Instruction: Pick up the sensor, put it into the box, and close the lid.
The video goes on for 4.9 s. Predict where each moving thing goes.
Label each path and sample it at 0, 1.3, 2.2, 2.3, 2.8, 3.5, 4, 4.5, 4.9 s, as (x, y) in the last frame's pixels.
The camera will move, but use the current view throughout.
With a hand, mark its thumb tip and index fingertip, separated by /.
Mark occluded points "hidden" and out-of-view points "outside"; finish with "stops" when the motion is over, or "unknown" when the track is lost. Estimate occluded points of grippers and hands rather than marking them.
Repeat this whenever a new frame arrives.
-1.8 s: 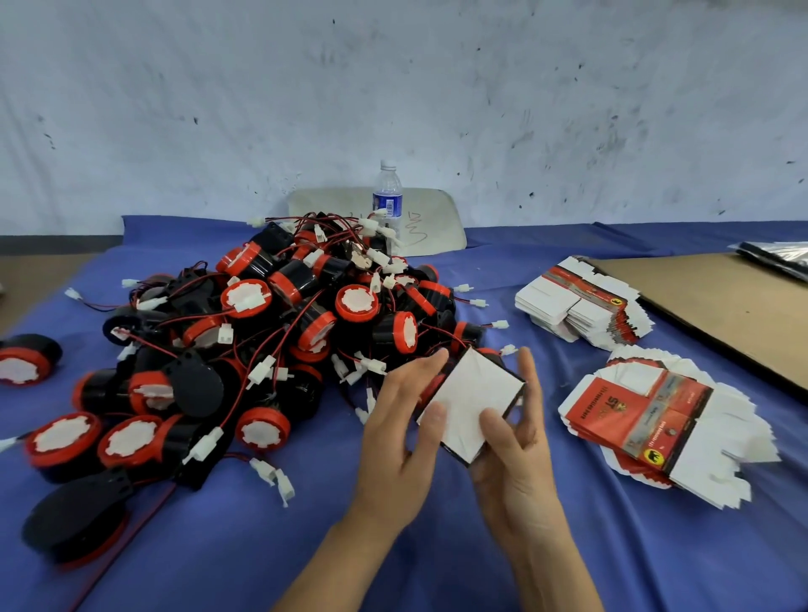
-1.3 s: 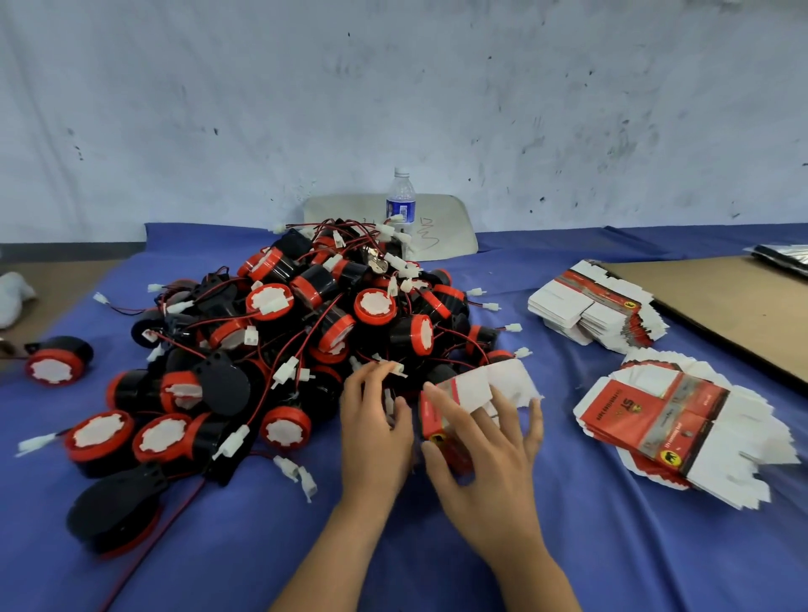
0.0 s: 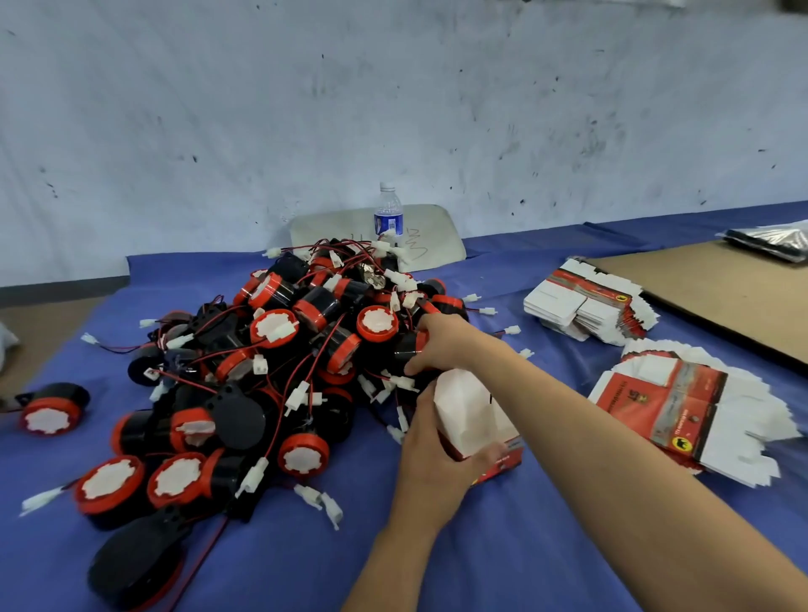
red and white packaging box: (477, 435) (473, 419) (479, 427) (483, 425) (489, 430) (483, 433) (491, 437) (489, 427) (484, 421)
red and black wired sensor: (414, 348) (467, 413) (476, 429) (473, 432) (476, 434) (473, 437) (481, 440) (472, 436) (472, 433)
left hand: (511, 448)/(454, 373) (501, 462)/(438, 371) (510, 446)/(477, 373) (508, 446)/(500, 415) (499, 446)/(483, 392) (464, 433)/(478, 388) (462, 431)/(491, 412) (517, 448)/(499, 451) (513, 449)/(499, 445)
right hand: (402, 371)/(419, 348) (451, 433)/(470, 395) (486, 426)/(473, 428) (511, 393)/(494, 396) (509, 334)/(510, 332) (523, 415)/(520, 416) (562, 367)/(557, 366) (520, 402)/(540, 368) (508, 414)/(505, 385)

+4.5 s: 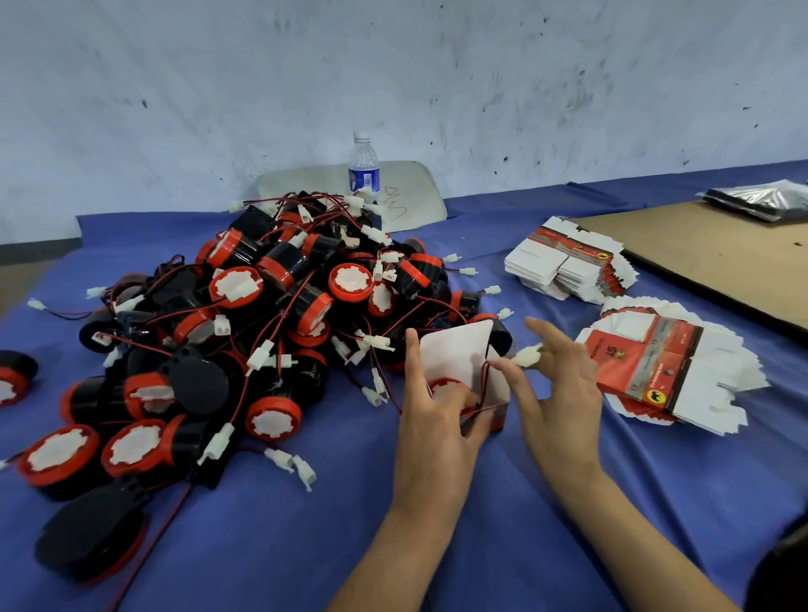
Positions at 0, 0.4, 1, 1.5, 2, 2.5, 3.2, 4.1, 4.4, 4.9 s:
red and white packaging box: (466, 385) (460, 379) (463, 383) (466, 375) (463, 376) (463, 376) (469, 385) (507, 397) (487, 392) (481, 391)
left hand: (494, 404)/(476, 408) (490, 406)/(475, 403) (481, 405)/(472, 392) (481, 406)/(478, 375) (476, 406)/(482, 369) (484, 403)/(480, 368) (465, 434)/(477, 383) (534, 434)/(528, 417) (501, 415)/(479, 402) (505, 423)/(459, 339)
right hand: (497, 359)/(519, 323) (485, 371)/(483, 342) (490, 373)/(496, 392) (486, 396)/(476, 381) (478, 402)/(475, 381) (486, 394)/(486, 382) (514, 372)/(533, 342) (521, 367)/(510, 357) (488, 385)/(479, 361) (474, 396)/(469, 371)

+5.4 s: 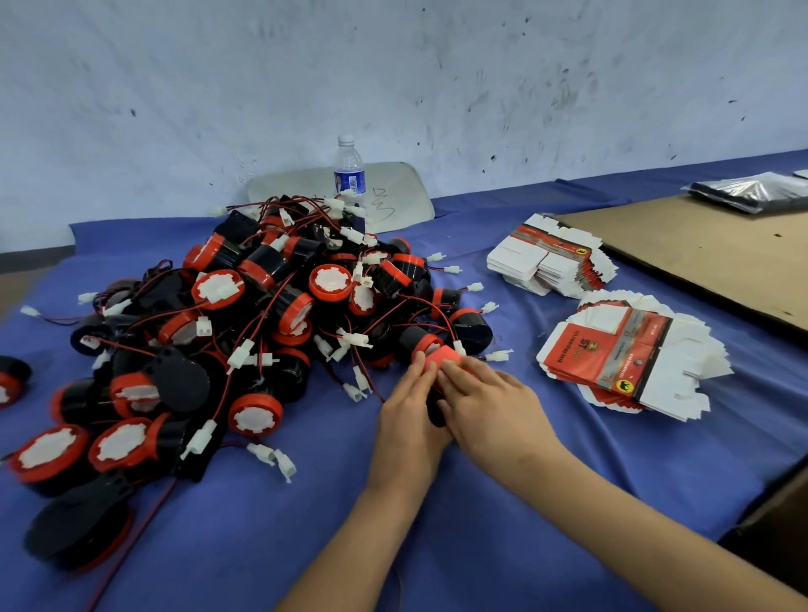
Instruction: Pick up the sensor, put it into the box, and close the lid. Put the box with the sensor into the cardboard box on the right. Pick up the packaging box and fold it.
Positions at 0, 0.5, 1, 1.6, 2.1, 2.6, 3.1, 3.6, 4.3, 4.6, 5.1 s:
red and white packaging box: (444, 381) (492, 406) (513, 397) outside hidden hidden hidden hidden hidden hidden hidden
red and white packaging box: (629, 353) (629, 353) (629, 353) (629, 353) (629, 353) (619, 360) (617, 344) (624, 362) (462, 338) (448, 386) (470, 394)
left hand: (445, 412)/(435, 355) (503, 435)/(485, 382) (466, 395)/(459, 356) (450, 379)/(473, 373) (449, 382)/(475, 385) (448, 381)/(474, 386) (451, 383)/(476, 387) (449, 384)/(475, 387) (410, 355)/(402, 324) (409, 357)/(436, 341) (478, 383)/(474, 329)
right hand: (443, 427)/(442, 393) (520, 366)/(496, 374) (532, 359)/(532, 374) outside (578, 369)/(610, 320) (633, 387)/(618, 376) (633, 275)/(652, 251) (650, 386)/(655, 374) (513, 313)/(507, 342) (466, 376)/(473, 336) (459, 384)/(459, 330)

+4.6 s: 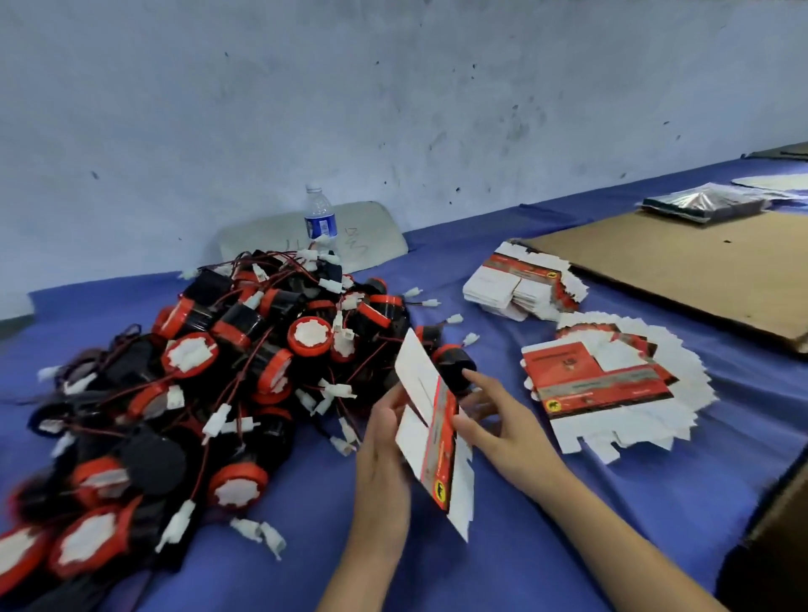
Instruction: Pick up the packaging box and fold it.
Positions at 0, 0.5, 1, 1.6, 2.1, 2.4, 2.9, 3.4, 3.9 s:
red and white packaging box: (437, 432) (459, 442) (486, 425) (443, 417) (448, 431) (452, 412) (443, 403) (453, 409) (459, 411)
left hand: (394, 406)/(420, 386) (466, 432)/(456, 371) (546, 512)/(448, 375) (419, 409)/(349, 368) (406, 403)/(420, 381) (394, 409)/(396, 361) (431, 420)/(394, 372) (419, 422)/(403, 373) (432, 431)/(423, 375)
right hand: (454, 416)/(456, 374) (448, 429)/(442, 371) (481, 419)/(464, 376) (466, 400)/(444, 398) (473, 390)/(441, 385) (481, 403)/(445, 386) (477, 391)/(447, 371) (523, 394)/(444, 378) (491, 387)/(461, 377)

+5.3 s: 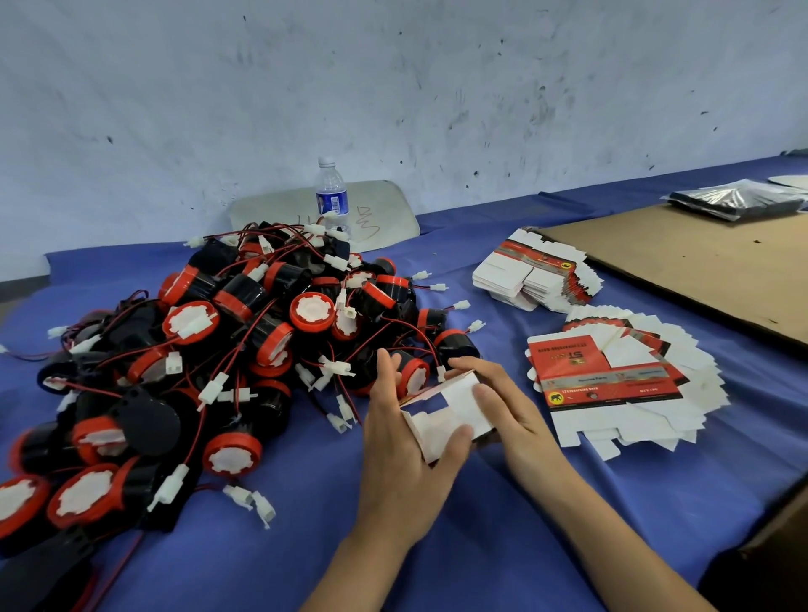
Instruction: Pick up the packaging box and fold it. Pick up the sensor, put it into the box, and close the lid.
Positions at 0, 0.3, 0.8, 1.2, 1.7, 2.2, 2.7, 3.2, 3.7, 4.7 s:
red and white packaging box: (448, 416) (472, 398) (455, 386) (466, 409) (466, 407) (467, 407) (465, 409) (461, 415) (466, 380) (457, 378)
red and black wired sensor: (268, 339) (268, 339) (268, 339) (268, 339) (268, 339) (268, 339) (268, 339) (268, 339) (268, 339) (345, 398)
left hand: (468, 425)/(384, 346) (483, 426)/(444, 352) (455, 411)/(460, 381) (516, 465)/(483, 380) (501, 447)/(439, 356) (486, 444)/(438, 353) (486, 448)/(443, 355) (488, 454)/(436, 356) (358, 412)/(362, 350) (388, 385)/(307, 331)
right hand: (467, 382)/(447, 365) (486, 367)/(467, 359) (479, 377)/(471, 376) (477, 387)/(457, 352) (474, 395)/(472, 345) (465, 399)/(457, 361) (466, 402)/(451, 362) (481, 409)/(468, 341) (465, 422)/(440, 364) (453, 421)/(443, 365)

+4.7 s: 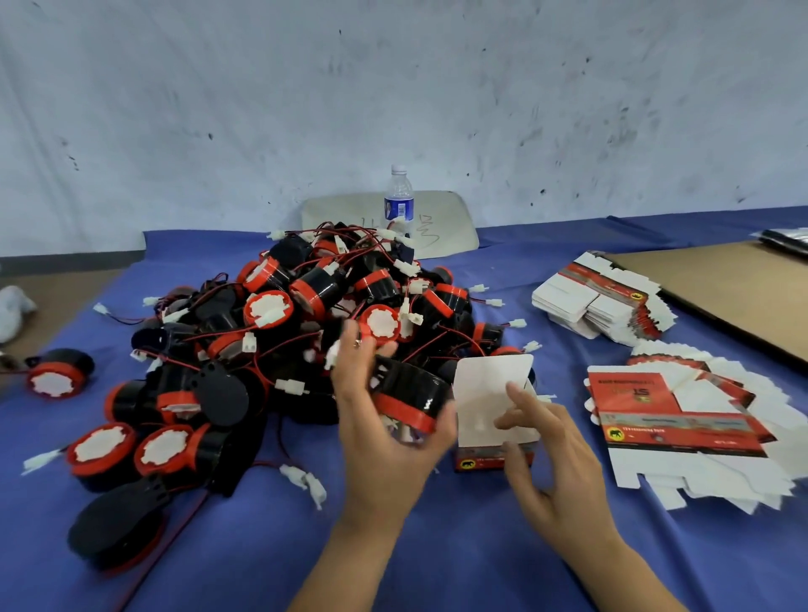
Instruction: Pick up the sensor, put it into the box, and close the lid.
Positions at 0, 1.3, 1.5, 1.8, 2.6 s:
red and white packaging box: (495, 429) (495, 429) (495, 429) (495, 429) (520, 417)
red and black wired sensor: (409, 399) (527, 429) (482, 410) (535, 445) (529, 414)
left hand: (449, 393)/(378, 330) (556, 468)/(523, 377) (509, 428)/(488, 360) (548, 468)/(543, 389) (535, 468)/(463, 371)
right hand: (509, 439)/(508, 381) (509, 450)/(536, 431) (526, 448)/(525, 426) (576, 417)/(606, 360) (560, 402)/(555, 394)

